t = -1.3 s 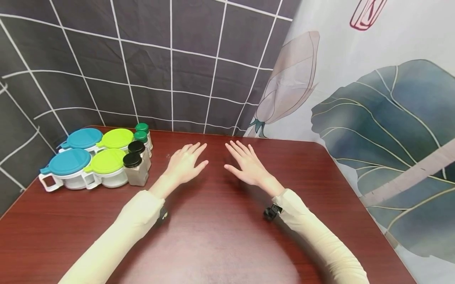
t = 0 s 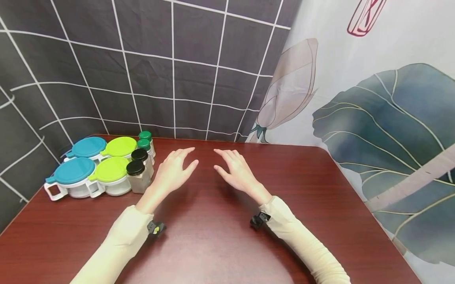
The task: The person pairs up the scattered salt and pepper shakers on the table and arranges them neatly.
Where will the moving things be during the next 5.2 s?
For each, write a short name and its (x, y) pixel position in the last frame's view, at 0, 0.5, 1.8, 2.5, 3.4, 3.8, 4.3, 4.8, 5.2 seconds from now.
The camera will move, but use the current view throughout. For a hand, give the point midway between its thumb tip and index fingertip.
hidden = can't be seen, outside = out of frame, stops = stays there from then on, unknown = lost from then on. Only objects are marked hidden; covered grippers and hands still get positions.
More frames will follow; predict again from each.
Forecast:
left hand: (197, 154) (189, 151) (160, 147) (144, 146) (118, 149) (108, 152) (93, 154) (80, 155) (70, 158)
right hand: (216, 158) (209, 158) (184, 157) (171, 160) (157, 164) (153, 166) (148, 169) (143, 171) (140, 173)

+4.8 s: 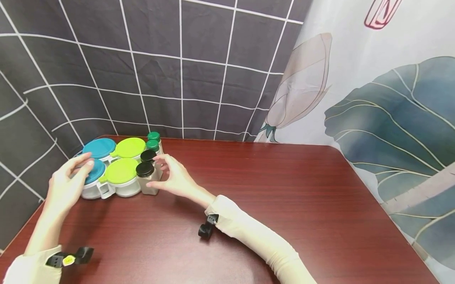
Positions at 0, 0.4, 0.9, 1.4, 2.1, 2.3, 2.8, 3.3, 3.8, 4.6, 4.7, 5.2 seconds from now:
left hand: (91, 157) (81, 160) (72, 164) (67, 169) (65, 178) (65, 179) (65, 186) (64, 191) (62, 191) (64, 193) (64, 194) (61, 196)

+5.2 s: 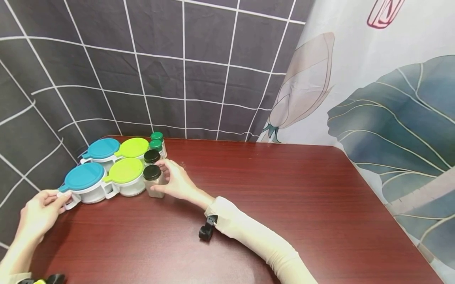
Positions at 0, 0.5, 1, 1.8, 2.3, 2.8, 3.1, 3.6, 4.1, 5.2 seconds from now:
white seasoning pot with blue lid: (87, 182) (87, 182) (87, 182) (87, 182) (87, 182) (87, 182) (87, 182) (131, 170) (147, 161) (177, 157)
glass shaker with black cap: (155, 181) (155, 181) (156, 179) (161, 179) (165, 177) (171, 174) (175, 173) (184, 172) (192, 170) (210, 164)
left hand: (66, 195) (60, 196) (50, 193) (42, 189) (52, 188) (71, 181) (83, 180) (106, 175) (122, 166) (154, 159)
right hand: (155, 177) (155, 177) (156, 175) (161, 176) (165, 174) (171, 171) (175, 170) (185, 168) (192, 166) (211, 160)

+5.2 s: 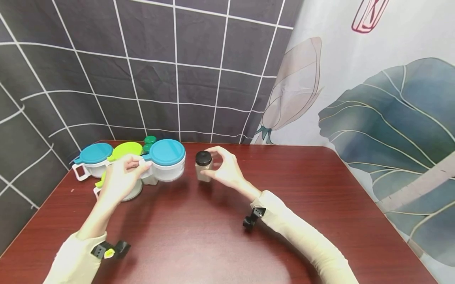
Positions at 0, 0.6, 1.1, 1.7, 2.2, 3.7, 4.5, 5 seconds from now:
white seasoning pot with blue lid: (168, 159) (176, 154) (185, 153) (192, 150) (194, 150) (201, 149) (206, 149) (207, 150)
glass shaker with black cap: (204, 166) (211, 162) (214, 159) (218, 156) (220, 153) (223, 149) (227, 149) (227, 149)
left hand: (147, 163) (159, 157) (169, 155) (177, 152) (181, 153) (190, 153) (196, 152) (198, 153)
right hand: (205, 163) (213, 157) (216, 154) (220, 151) (222, 148) (225, 144) (229, 145) (230, 144)

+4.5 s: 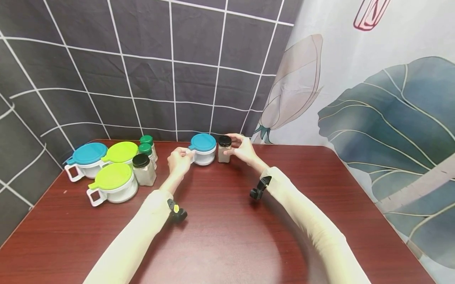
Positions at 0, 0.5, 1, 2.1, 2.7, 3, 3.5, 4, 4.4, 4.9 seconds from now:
right hand: (227, 145) (228, 144) (229, 144) (231, 144) (234, 144) (234, 144) (235, 143) (237, 142) (238, 143) (234, 143)

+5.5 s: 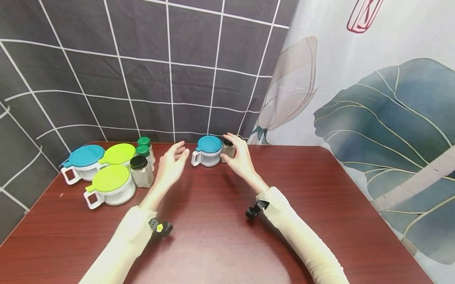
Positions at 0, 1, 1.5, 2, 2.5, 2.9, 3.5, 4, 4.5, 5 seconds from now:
left hand: (187, 146) (172, 146) (161, 147) (153, 147) (146, 147) (137, 147) (129, 149) (122, 151) (109, 153) (99, 160)
right hand: (225, 145) (205, 147) (194, 150) (187, 151) (180, 152) (174, 154) (166, 151) (163, 149) (161, 147) (155, 148)

